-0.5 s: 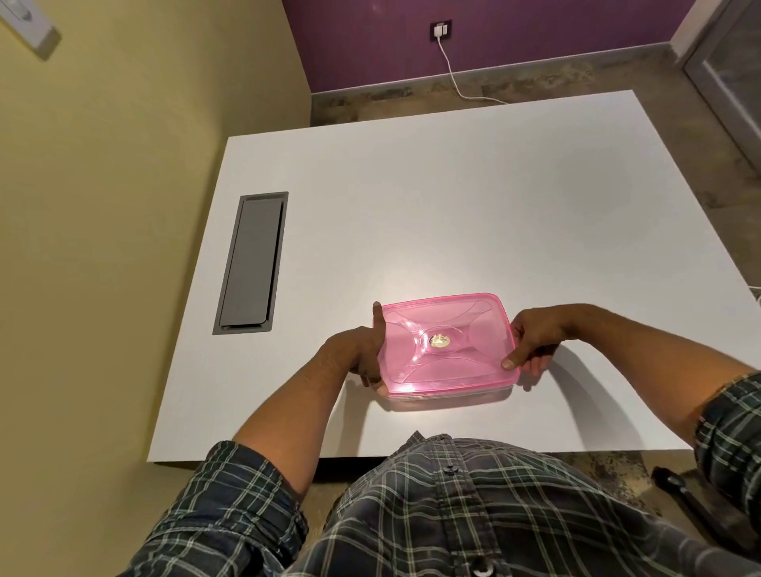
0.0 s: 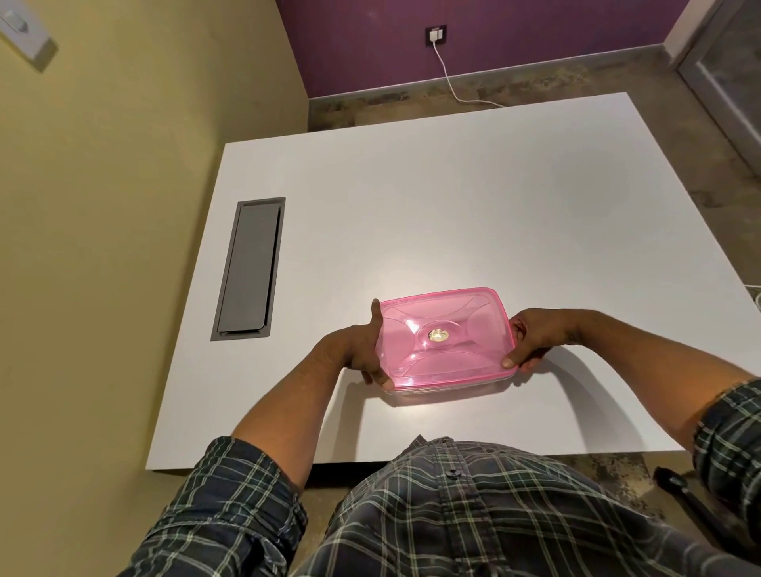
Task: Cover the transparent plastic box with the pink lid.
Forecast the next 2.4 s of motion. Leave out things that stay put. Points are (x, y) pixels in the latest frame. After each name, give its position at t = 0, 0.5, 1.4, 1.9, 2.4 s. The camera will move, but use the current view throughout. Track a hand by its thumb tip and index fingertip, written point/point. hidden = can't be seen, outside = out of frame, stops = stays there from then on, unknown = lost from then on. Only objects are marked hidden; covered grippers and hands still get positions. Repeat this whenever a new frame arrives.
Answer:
left hand: (381, 382)/(371, 297) (380, 392)/(375, 303) (389, 399)/(374, 301) (382, 391)/(376, 301) (383, 391)/(378, 299)
right hand: (512, 373)/(513, 358) (515, 384)/(508, 365) (504, 372)/(520, 362) (481, 286)/(504, 316) (481, 288)/(507, 316)

